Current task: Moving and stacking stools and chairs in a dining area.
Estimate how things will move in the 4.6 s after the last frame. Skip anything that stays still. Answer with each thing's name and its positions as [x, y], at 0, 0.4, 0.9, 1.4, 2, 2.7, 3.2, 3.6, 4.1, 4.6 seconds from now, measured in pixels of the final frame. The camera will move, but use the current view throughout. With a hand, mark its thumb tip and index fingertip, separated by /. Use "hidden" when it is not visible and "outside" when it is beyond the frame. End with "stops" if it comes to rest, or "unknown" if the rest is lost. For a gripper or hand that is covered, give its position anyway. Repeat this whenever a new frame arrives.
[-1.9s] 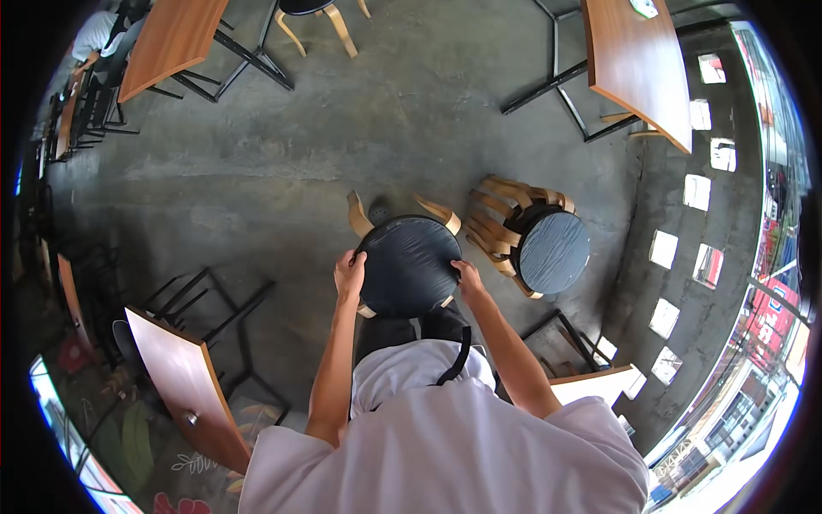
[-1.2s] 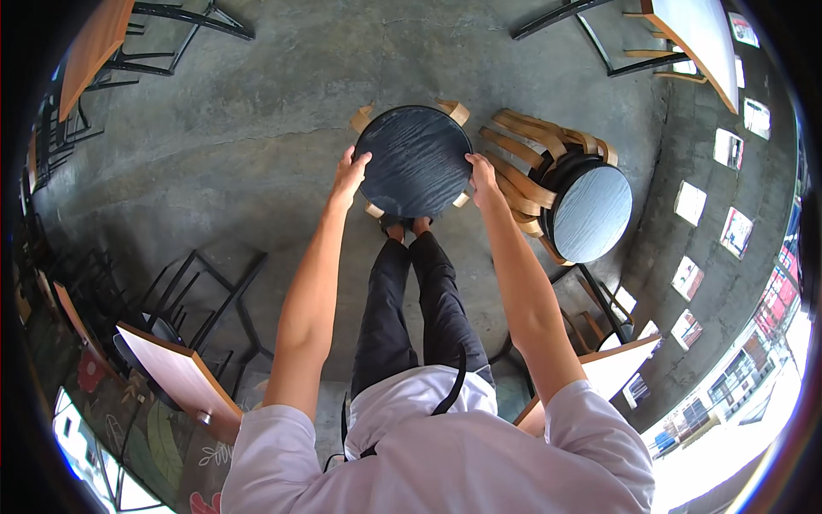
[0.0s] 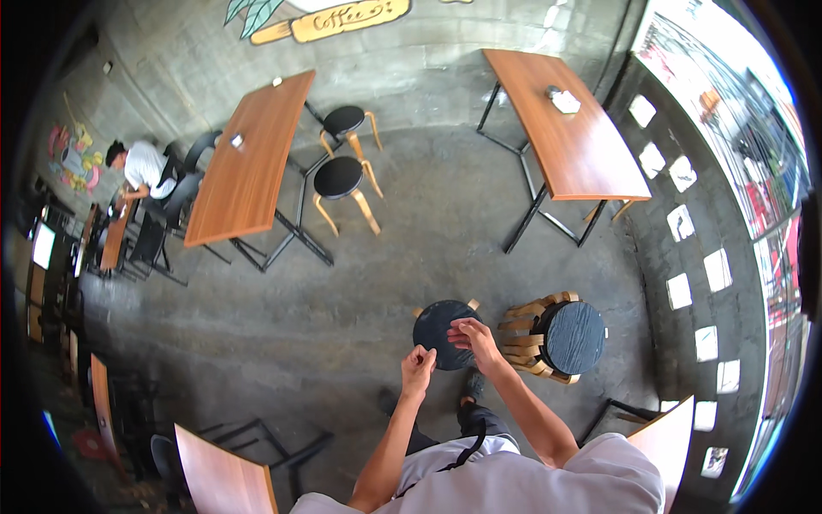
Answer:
smooth black round stool with wooden legs: [338, 177] [338, 177] [338, 177] [338, 177] [338, 177] [338, 177] [338, 177] [340, 192] [342, 187] [332, 149]
left hand: [434, 349]/[425, 363] [354, 374]/[337, 387] [278, 349]/[280, 349] [252, 280]/[249, 282] [271, 186]/[270, 201] [292, 151]/[287, 144] [292, 146]/[286, 134] stops
right hand: [463, 325]/[454, 323] [411, 360]/[404, 358] [322, 341]/[317, 342] [292, 246]/[286, 250] [346, 197]/[340, 199] [351, 168]/[351, 173] [366, 177]/[371, 182] [369, 165]/[373, 175] [379, 172]/[393, 179] [375, 148]/[399, 144]

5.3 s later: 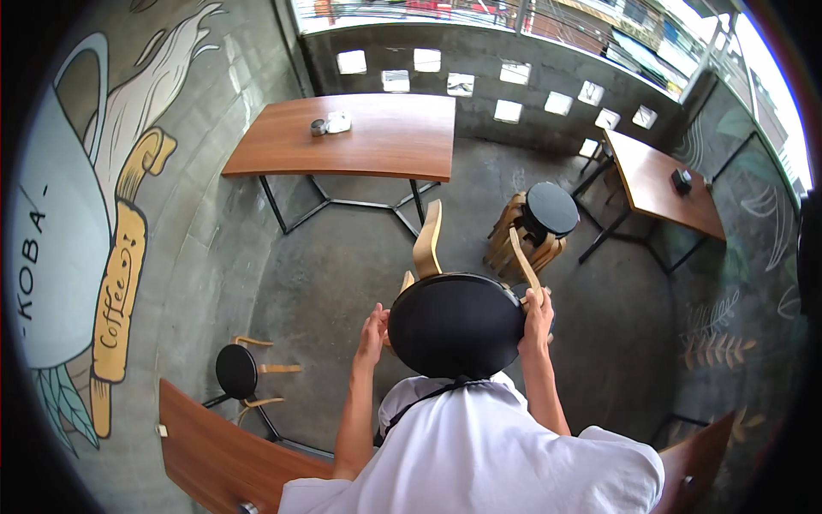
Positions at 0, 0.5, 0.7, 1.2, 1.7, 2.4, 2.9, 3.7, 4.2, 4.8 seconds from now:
smooth black round stool with wooden legs: [456, 325] [536, 329] [541, 341] [528, 317] [529, 319] [531, 316] stops
left hand: [380, 308]/[399, 312] [496, 297]/[492, 301] [511, 305]/[502, 309] [505, 282]/[494, 288] [501, 289]/[493, 294] [500, 304]/[492, 304] [501, 308]/[498, 306] [493, 211]/[499, 212] [419, 333]/[421, 330] [269, 365]/[287, 373]
right hand: [530, 290]/[539, 287] [592, 338]/[589, 340] [593, 358]/[588, 358] [579, 339]/[577, 345] [569, 329]/[572, 339] [560, 315]/[565, 323] [531, 331]/[532, 331] [549, 233]/[539, 228] [499, 284]/[489, 288] [351, 296]/[349, 300]

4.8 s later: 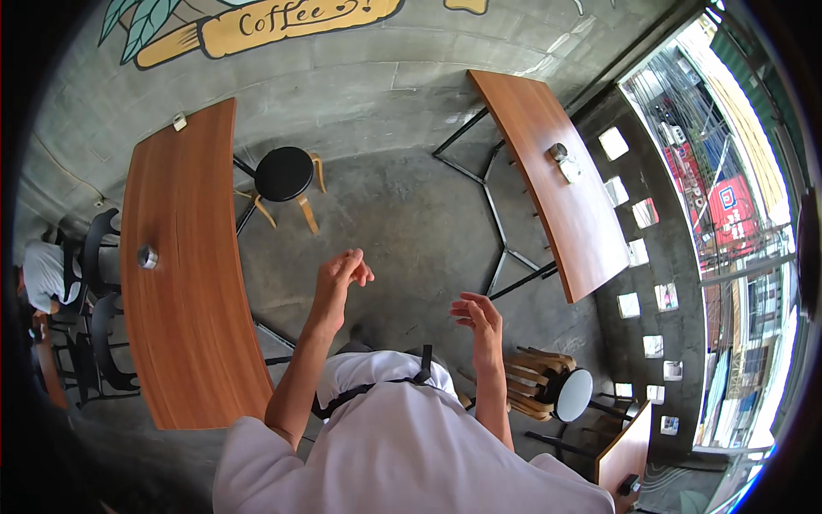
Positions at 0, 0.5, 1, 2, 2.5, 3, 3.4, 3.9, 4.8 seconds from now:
smooth black round stool with wooden legs: [284, 173] [284, 173] [284, 173] [280, 178] [300, 182] [341, 179] [399, 174] [474, 253] [545, 358]
left hand: [360, 252]/[362, 275] [253, 244]/[265, 247] [277, 196]/[284, 200] [261, 178]/[251, 182] [266, 176]/[269, 185] [313, 150]/[307, 162] [382, 131]/[370, 140] [497, 210]/[487, 208] [571, 337]/[565, 323]
right hand: [473, 301]/[462, 296] [378, 246]/[376, 246] [341, 197]/[341, 198] [306, 185]/[316, 190] [334, 185]/[333, 196] [392, 206]/[380, 210] [444, 201]/[433, 212] [460, 317]/[446, 317] [507, 405]/[498, 397]

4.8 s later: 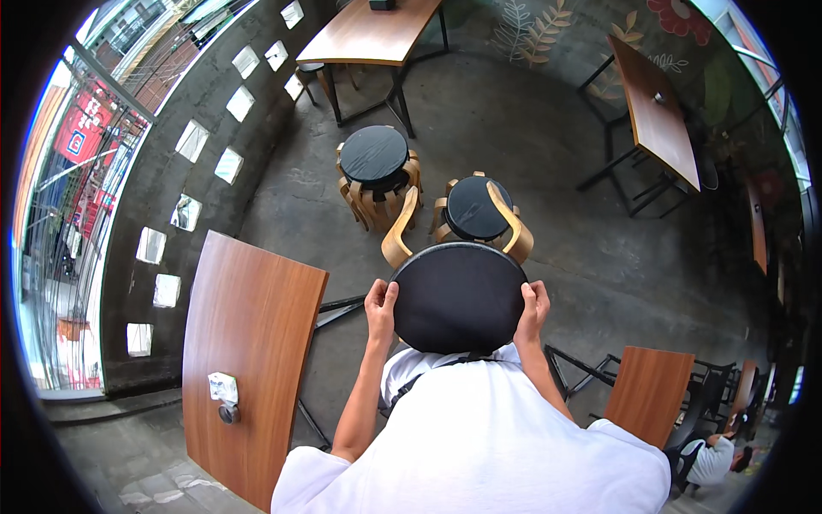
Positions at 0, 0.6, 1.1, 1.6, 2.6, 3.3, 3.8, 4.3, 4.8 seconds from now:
smooth black round stool with wooden legs: [459, 298] [510, 228] [497, 204] [475, 213] [479, 205] stops
left hand: [395, 281]/[389, 298] [455, 210]/[446, 228] [455, 194]/[451, 207] [446, 215]/[437, 220] [432, 237]/[428, 246] [324, 270]/[320, 286] [322, 237]/[315, 252] [284, 159]/[284, 175] [286, 123]/[290, 127]
right hand: [527, 284]/[527, 297] [562, 219]/[563, 232] [530, 188]/[533, 199] [506, 199]/[508, 201] [446, 228]/[440, 230] [395, 235]/[389, 238] [372, 197]/[367, 201] [354, 118]/[349, 122] [379, 113]/[374, 116]

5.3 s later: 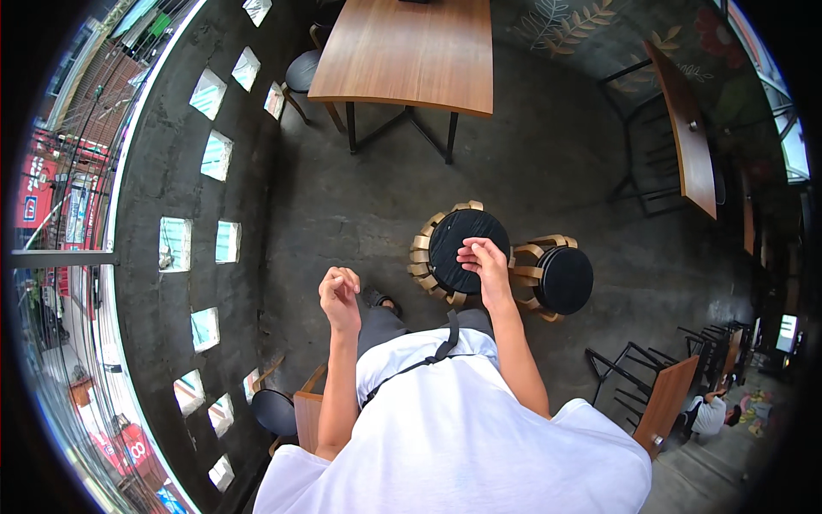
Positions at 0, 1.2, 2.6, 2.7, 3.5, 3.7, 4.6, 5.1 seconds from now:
black wood-grain round stool with wooden legs: [304, 72] [304, 72] [304, 72] [317, 73] [309, 96] [294, 92] [203, 65] [211, 73]
left hand: [338, 275]/[343, 288] [229, 176]/[232, 180] [293, 64]/[290, 73] [298, 65]/[294, 75] [304, 81]/[296, 90] [292, 82]/[285, 88] [188, 66]/[185, 69] [198, 43]/[197, 42]
right hand: [476, 245]/[466, 243] [322, 125]/[317, 127] [353, 20]/[352, 22] [354, 22]/[354, 24] [361, 25]/[360, 28] [358, 24]/[357, 27] [248, 88]/[267, 77] [273, 134]/[282, 120]

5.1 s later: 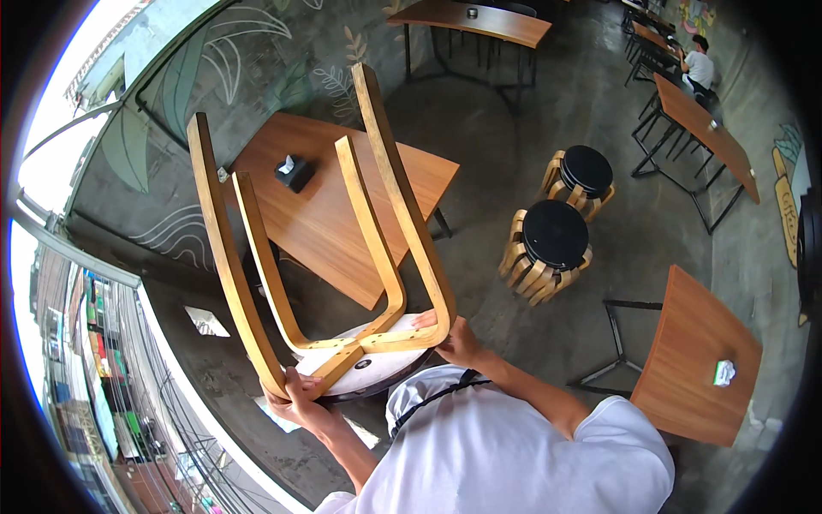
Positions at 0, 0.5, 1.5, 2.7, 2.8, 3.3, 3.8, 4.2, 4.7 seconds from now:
black wood-grain round stool with wooden legs: [366, 356] [438, 302] [431, 211] [523, 108] [531, 108] [560, 96] [577, 84] [585, 98] [588, 138]
left hand: [289, 367]/[284, 369] [360, 262]/[358, 265] [385, 160]/[381, 163] [504, 62]/[504, 71] [515, 63]/[518, 73] [558, 70]/[560, 80] [583, 79]/[581, 89] [604, 96]/[598, 106] [605, 130]/[600, 135]
right hand: [426, 342]/[423, 325] [495, 313]/[504, 299] [496, 253]/[503, 241] [549, 154]/[559, 160] [554, 154]/[563, 164] [573, 141]/[578, 159] [589, 121]/[589, 135] [594, 136]/[592, 149] [606, 162]/[602, 173]

